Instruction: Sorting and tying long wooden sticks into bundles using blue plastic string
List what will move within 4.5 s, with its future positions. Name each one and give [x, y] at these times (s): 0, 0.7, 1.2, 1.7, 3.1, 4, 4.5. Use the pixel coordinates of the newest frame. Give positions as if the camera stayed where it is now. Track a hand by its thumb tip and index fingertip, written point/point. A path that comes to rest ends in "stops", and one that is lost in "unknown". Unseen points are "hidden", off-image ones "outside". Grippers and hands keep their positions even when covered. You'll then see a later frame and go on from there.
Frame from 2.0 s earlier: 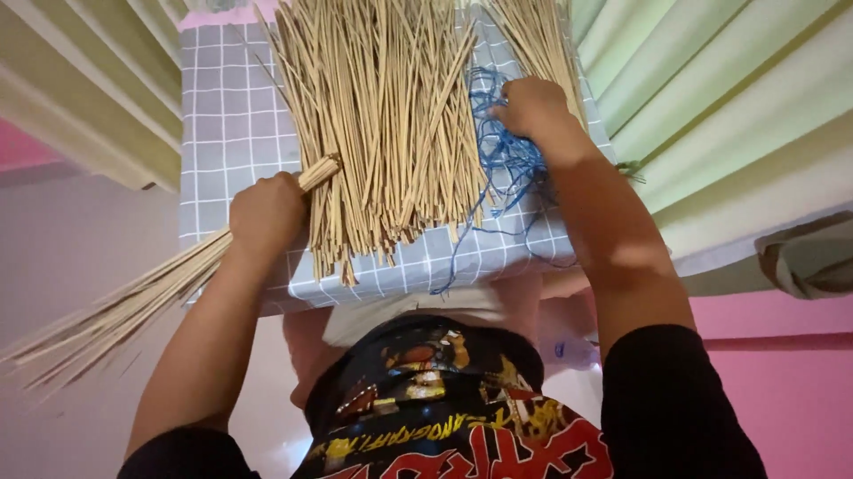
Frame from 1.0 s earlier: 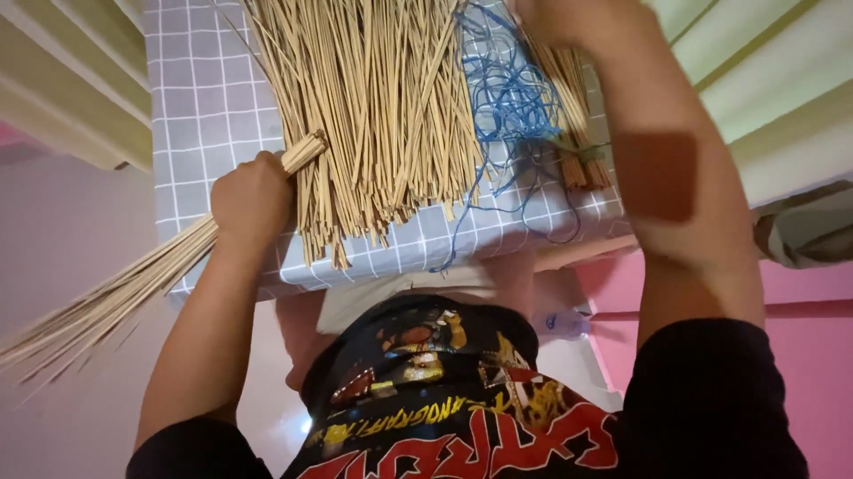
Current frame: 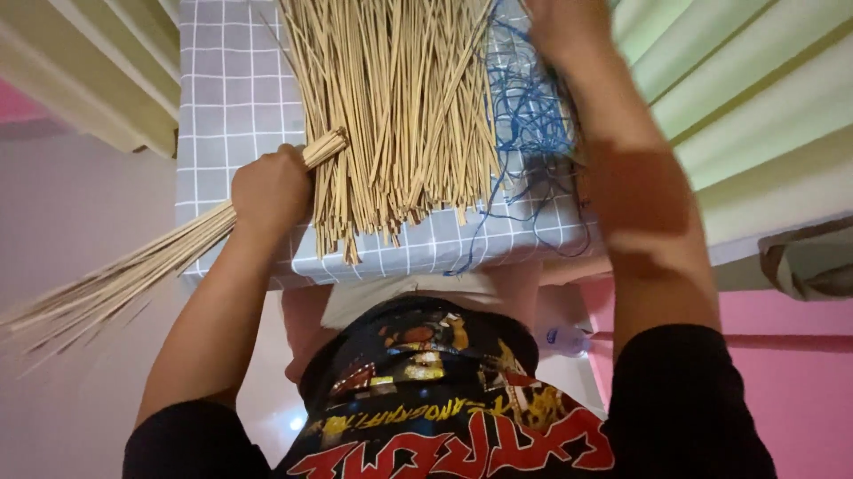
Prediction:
bundle of long wooden sticks: [184, 243] [188, 181] [257, 170] [232, 140] [158, 129] [152, 124] [149, 121]
piece of blue plastic string: hidden [378, 168] [394, 159] [313, 142] [357, 108] [217, 54] [326, 131]
tangle of blue plastic strings: [528, 117] [531, 127] [540, 150] stops
left hand: [296, 166]/[287, 177] [317, 109]/[288, 117] [454, 203]/[370, 124] [300, 61]/[326, 85] [344, 63]/[302, 98] outside [314, 69]/[288, 97]
right hand: outside/[543, 4] [376, 140]/[395, 144] [414, 109]/[402, 118] [460, 140]/[464, 159] [649, 106]/[693, 119] [446, 207]/[435, 215] [516, 312]/[531, 302]

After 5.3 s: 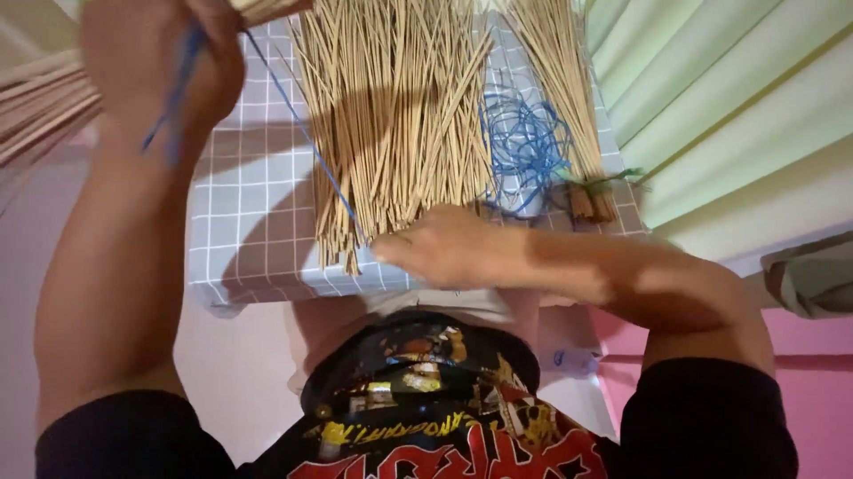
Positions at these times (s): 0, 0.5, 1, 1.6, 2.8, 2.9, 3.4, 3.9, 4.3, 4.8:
bundle of long wooden sticks: [87, 82] [210, 158] [185, 141] [226, 156] [220, 190] [214, 168] [227, 198] [192, 156] [248, 231] [197, 167]
piece of blue plastic string: [267, 67] [361, 193] [368, 143] [405, 181] [384, 188] [368, 143] [408, 204] [352, 111] [403, 240] [348, 129]
left hand: outside/[212, 45] [377, 161]/[341, 169] [358, 105]/[348, 129] [409, 161]/[373, 173] [372, 160]/[363, 190] [348, 109]/[342, 147] [401, 185]/[374, 202] [332, 86]/[316, 121] [390, 218]/[370, 228] [324, 104]/[313, 142]
right hand: [395, 246]/[403, 253] [480, 198]/[479, 214] [461, 193]/[397, 181] [461, 139]/[467, 152] [426, 158]/[433, 172] [408, 216]/[415, 230] [439, 123]/[439, 135] [381, 282]/[394, 282] [428, 125]/[424, 122] [411, 314]/[398, 308]

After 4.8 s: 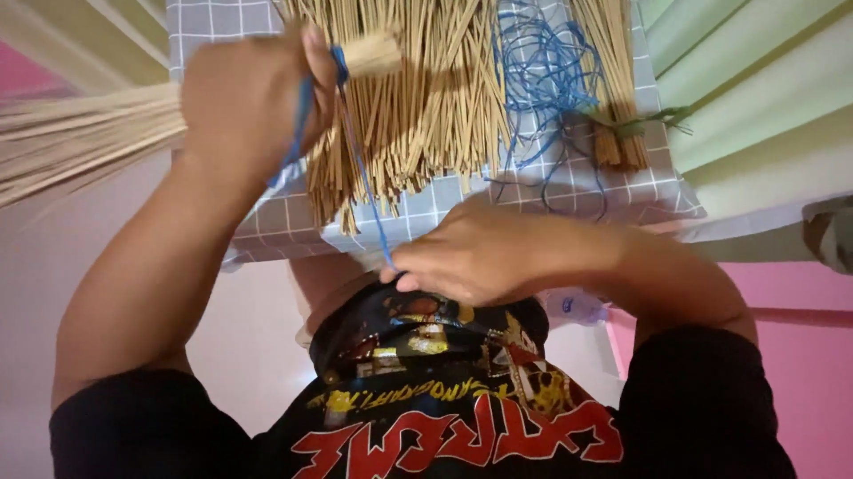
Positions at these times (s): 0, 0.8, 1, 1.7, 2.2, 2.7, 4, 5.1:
bundle of long wooden sticks: [167, 113] [184, 151] [202, 184] [223, 187] [298, 69] [475, 44] [436, 76] [425, 96]
piece of blue plastic string: [339, 67] [373, 115] [404, 173] [389, 190] [457, 204] [486, 192] [435, 176] [431, 207]
left hand: [309, 35]/[300, 83] [358, 93]/[338, 125] [393, 171]/[373, 173] [400, 192]/[367, 198] [457, 153]/[443, 137] [513, 196]/[517, 175] [423, 164]/[434, 148] [430, 209]/[430, 178]
right hand: [414, 278]/[400, 271] [399, 242]/[385, 240] [440, 195]/[430, 209] [405, 230]/[408, 214] [469, 178]/[456, 182] [514, 181]/[491, 178] [456, 157]/[462, 136] [443, 199]/[424, 187]

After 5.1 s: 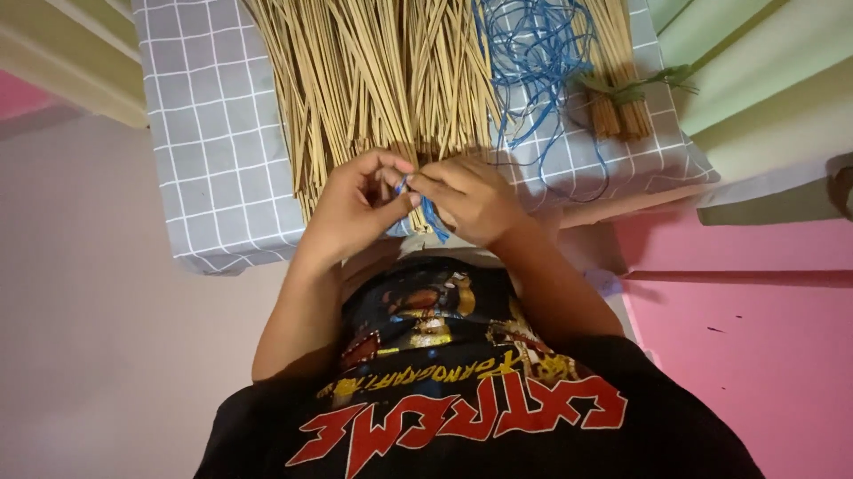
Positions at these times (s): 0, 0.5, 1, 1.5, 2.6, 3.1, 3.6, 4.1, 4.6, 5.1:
bundle of long wooden sticks: [386, 87] [386, 87] [386, 87] [386, 87] [560, 19] outside outside outside outside outside
piece of blue plastic string: [417, 197] [414, 186] [413, 181] [419, 165] [577, 157] [648, 81] [610, 35] [579, 19] outside outside
stick bundle tied with green string: [610, 37] [610, 37] [610, 37] [610, 37] [610, 37] [610, 37] [610, 37] outside outside outside
left hand: [416, 199]/[412, 167] [399, 188]/[410, 169] [391, 170]/[338, 111] [364, 162]/[334, 135] [338, 206]/[319, 187] [276, 191]/[264, 181] [259, 157]/[240, 138] [270, 159]/[250, 146] [271, 160]/[253, 148] [274, 160]/[258, 151]
right hand: [428, 188]/[408, 177] [422, 187]/[404, 180] [433, 181]/[422, 175] [485, 158]/[475, 154] [588, 193]/[599, 114] [652, 82]/[653, 51] [580, 91]/[628, 37] [563, 92]/outside [591, 86]/outside [592, 73]/outside

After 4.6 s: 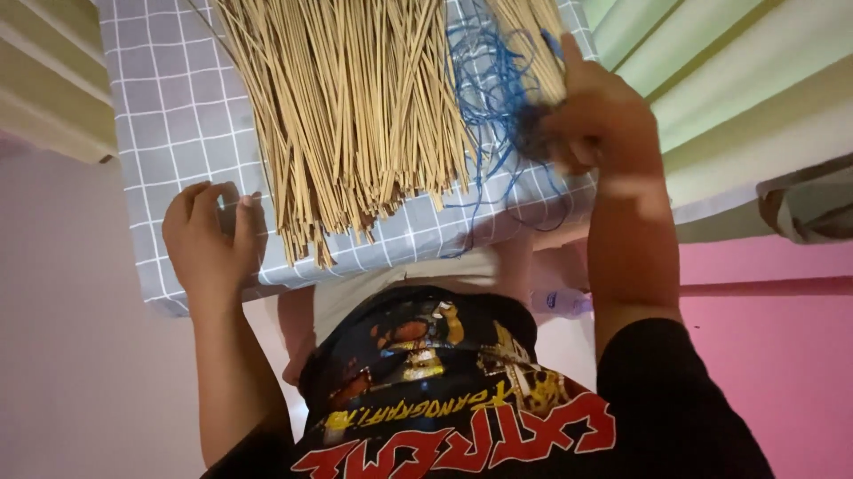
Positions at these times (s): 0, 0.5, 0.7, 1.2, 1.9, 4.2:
bundle of long wooden sticks: [540, 47] [549, 47] [535, 66] [541, 63] [526, 45] [542, 38]
piece of blue plastic string: [552, 48] [567, 36] [542, 61] [546, 57] [530, 38] [557, 23]
stick bundle tied with green string: [522, 43] [534, 49] [520, 63] [525, 63] [505, 46] [525, 40]
left hand: [248, 203]/[229, 192] [251, 203]/[234, 194] [258, 199]/[218, 171] [233, 177]/[203, 172] [218, 73]/[178, 43] [196, 45]/[156, 22]
right hand: [549, 126]/[568, 38] [549, 115]/[547, 29] [534, 138]/[555, 50] [537, 131]/[562, 42] [520, 108]/[550, 25] [539, 86]/[569, 14]

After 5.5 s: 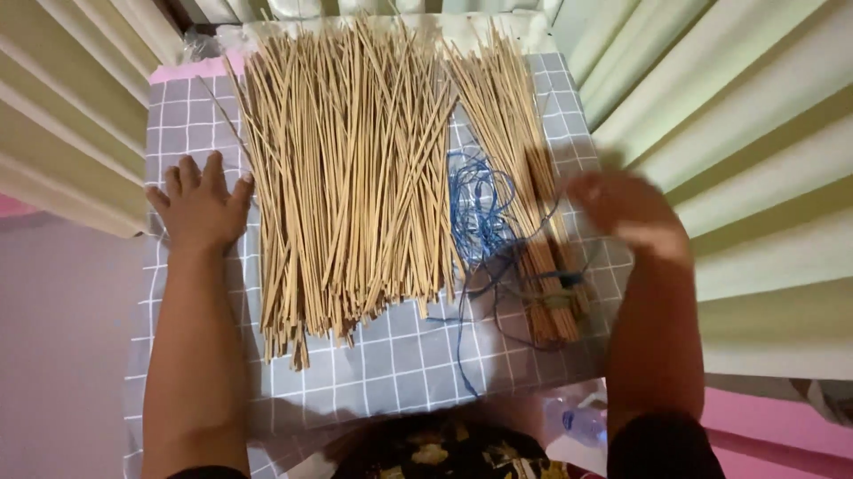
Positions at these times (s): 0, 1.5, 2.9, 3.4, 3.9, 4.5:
large pile of loose wooden sticks: [349, 180] [349, 180] [349, 180] [337, 156] [337, 158] [313, 174]
left hand: [244, 179]/[213, 156] [239, 181]/[206, 156] [218, 163]/[205, 167] [260, 166]/[243, 178] [259, 172]/[249, 187] [271, 177]/[256, 201]
right hand: [590, 198]/[561, 200] [541, 138]/[537, 127] [613, 150]/[590, 142] [598, 144]/[588, 133] [387, 154]/[421, 135] [333, 185]/[356, 143]

